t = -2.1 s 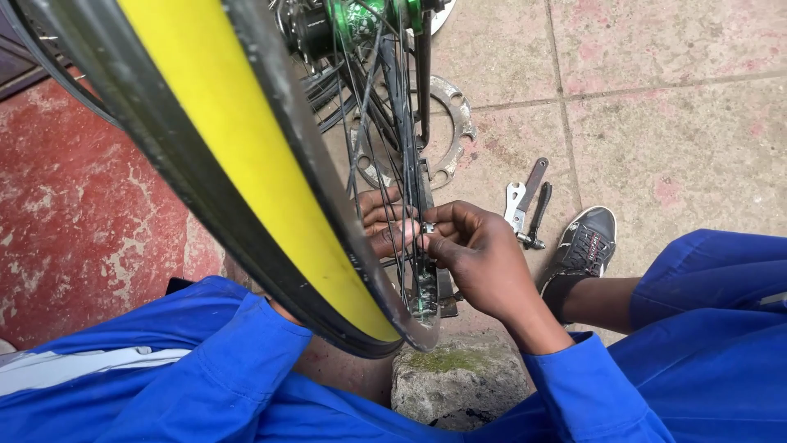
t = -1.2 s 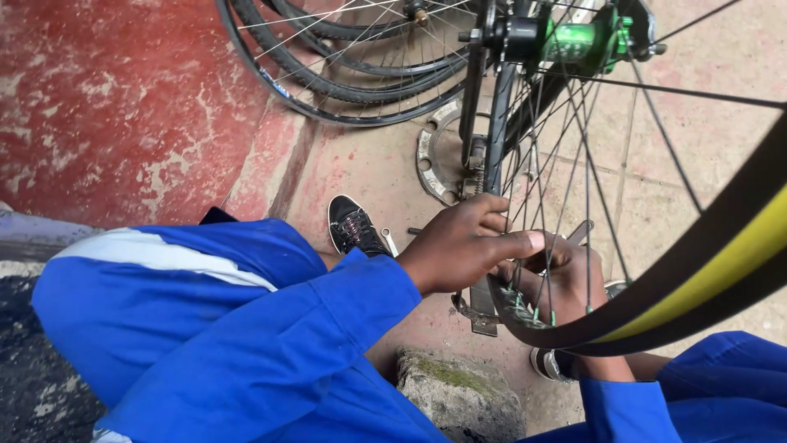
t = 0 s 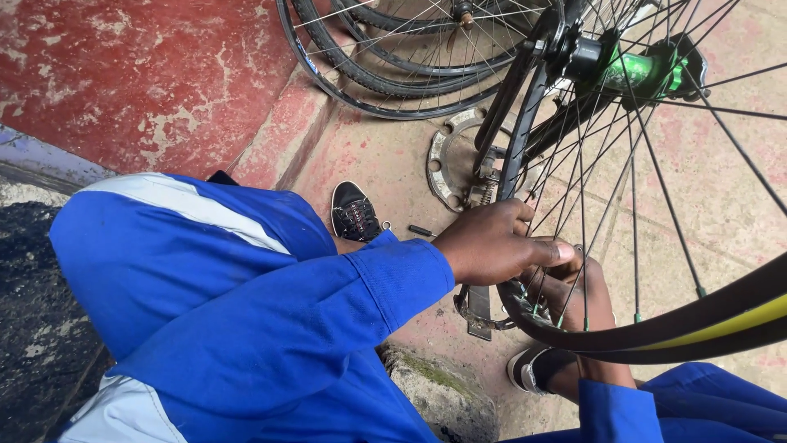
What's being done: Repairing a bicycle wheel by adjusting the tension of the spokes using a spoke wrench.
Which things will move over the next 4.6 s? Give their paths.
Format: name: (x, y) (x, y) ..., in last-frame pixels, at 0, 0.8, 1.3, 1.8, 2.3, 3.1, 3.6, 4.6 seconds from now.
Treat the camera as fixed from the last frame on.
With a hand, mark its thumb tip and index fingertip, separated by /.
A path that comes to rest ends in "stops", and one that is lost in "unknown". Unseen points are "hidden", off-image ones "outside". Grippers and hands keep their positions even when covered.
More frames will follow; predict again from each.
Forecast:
bicycle wheel with green hub and yellow rim tape: (630, 71) (623, 74) (625, 72) (634, 70) (635, 71) (685, 77) (669, 73) (633, 75)
small silver spoke wrench: hidden (541, 278) (533, 278) (531, 282) (550, 278) (615, 283) hidden hidden
left hand: (570, 253)/(528, 219) (559, 252)/(528, 204) (555, 253)/(528, 200) (557, 252)/(530, 202) (563, 255)/(534, 204) (589, 134)/(576, 173) (570, 64)/(597, 5) (585, 62)/(607, 7)
right hand: (515, 272)/(523, 273) (554, 282)/(558, 267) (532, 299)/(542, 273) (531, 297)/(529, 272) (569, 277)/(575, 267) (635, 264)/(631, 261) (661, 297)/(695, 224) (554, 311)/(542, 305)

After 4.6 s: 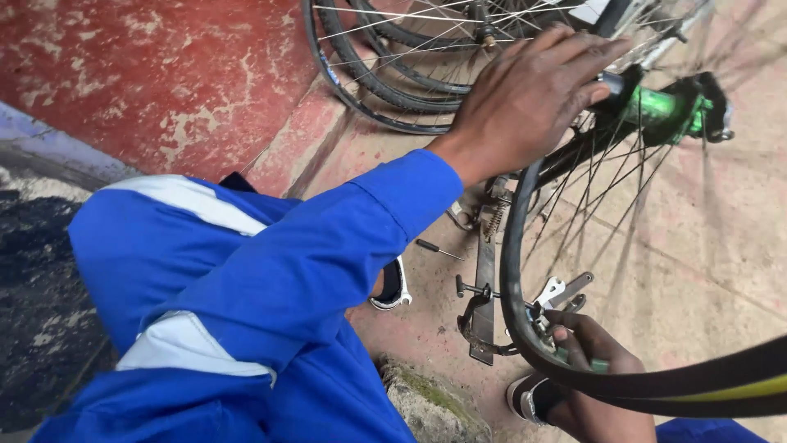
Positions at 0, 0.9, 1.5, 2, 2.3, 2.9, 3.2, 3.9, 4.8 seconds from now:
right hand: (557, 338)/(545, 331) (554, 332)/(544, 333) (550, 350)/(544, 337) (556, 341)/(544, 339) (544, 357)/(542, 336) (551, 336)/(543, 338) (550, 344)/(545, 338) (546, 350)/(548, 338) (544, 352)/(546, 343)

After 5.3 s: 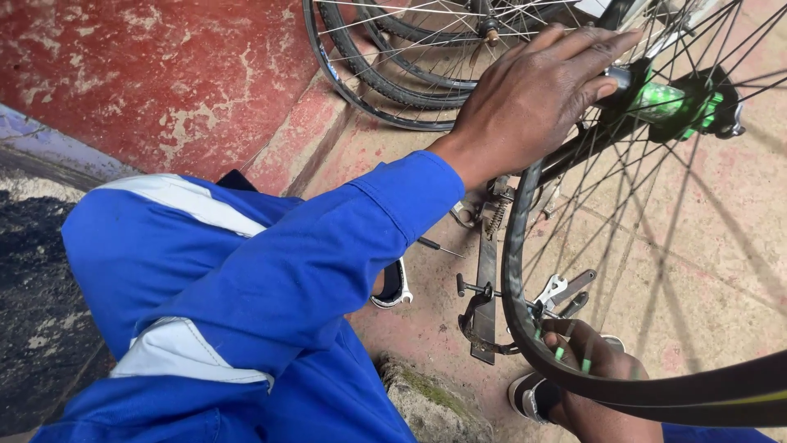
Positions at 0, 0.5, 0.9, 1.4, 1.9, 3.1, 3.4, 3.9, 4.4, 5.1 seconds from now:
bicycle wheel with green hub and yellow rim tape: (658, 98) (651, 104) (650, 105) (721, 113) (675, 110) (662, 103) (662, 103) stops
left hand: (614, 85)/(639, 26) (610, 89)/(639, 33) (608, 88)/(638, 35) (618, 90)/(645, 36) (614, 88)/(644, 37) (581, 125)/(638, 47) (581, 121)/(637, 40) (588, 112)/(635, 46) stops
right hand: (549, 346)/(548, 336) (554, 337)/(554, 355) (565, 338)/(567, 322) (754, 330)/(786, 246) (591, 327)/(584, 287) (571, 329)/(558, 297) (561, 329)/(548, 299) (557, 333)/(543, 305) (556, 336)/(542, 311) (551, 339)/(536, 318)

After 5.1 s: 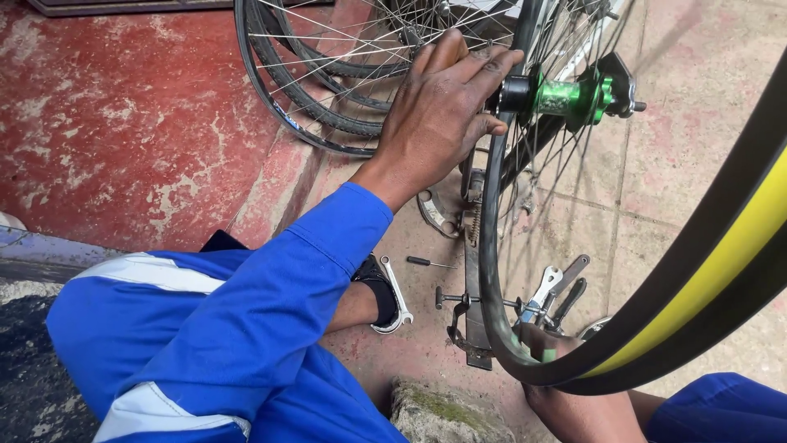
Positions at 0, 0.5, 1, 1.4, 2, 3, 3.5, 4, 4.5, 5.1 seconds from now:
right hand: (520, 332)/(505, 315) (520, 335)/(507, 320) (525, 343)/(510, 331) (522, 343)/(507, 333) (525, 352)/(510, 343) (546, 368)/(525, 346) (548, 370)/(526, 335) (544, 375)/(521, 346) (541, 373)/(516, 337) (538, 372)/(520, 336)

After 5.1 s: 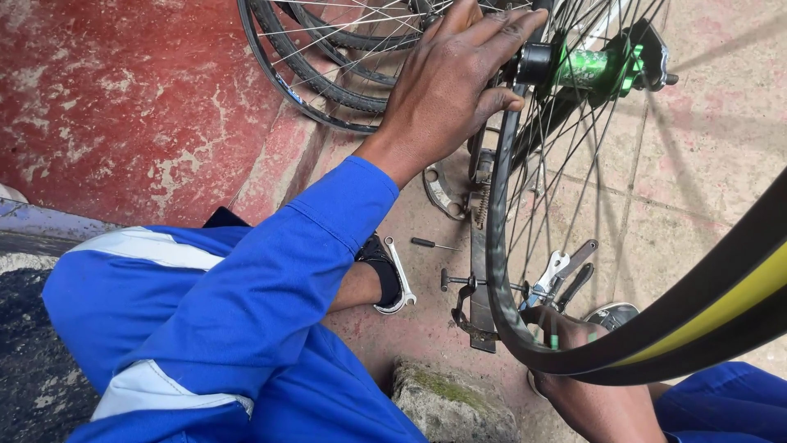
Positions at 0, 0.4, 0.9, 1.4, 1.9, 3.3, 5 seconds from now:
right hand: (542, 357)/(525, 320) (541, 350)/(521, 335) (540, 351)/(527, 331) (527, 341)/(528, 340) (531, 347)/(519, 323) (519, 363)/(533, 333) unknown

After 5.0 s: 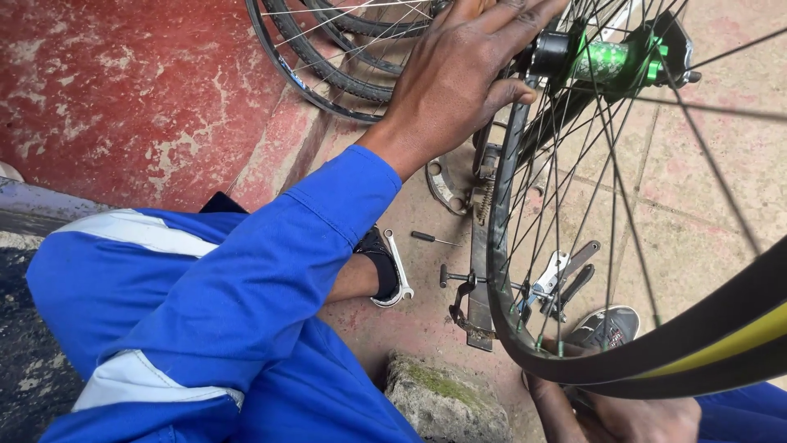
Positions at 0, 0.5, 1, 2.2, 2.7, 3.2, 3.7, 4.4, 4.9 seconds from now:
small silver spoke wrench: hidden hidden hidden (568, 413) (565, 410) (561, 408) (558, 406) (581, 436) hidden
left hand: (532, 85)/outside (530, 89)/outside (532, 89)/outside (528, 101)/(549, 5) (529, 96)/(548, 5) (529, 99)/(549, 6) (530, 95)/(545, 2) (533, 85)/outside (538, 86)/outside

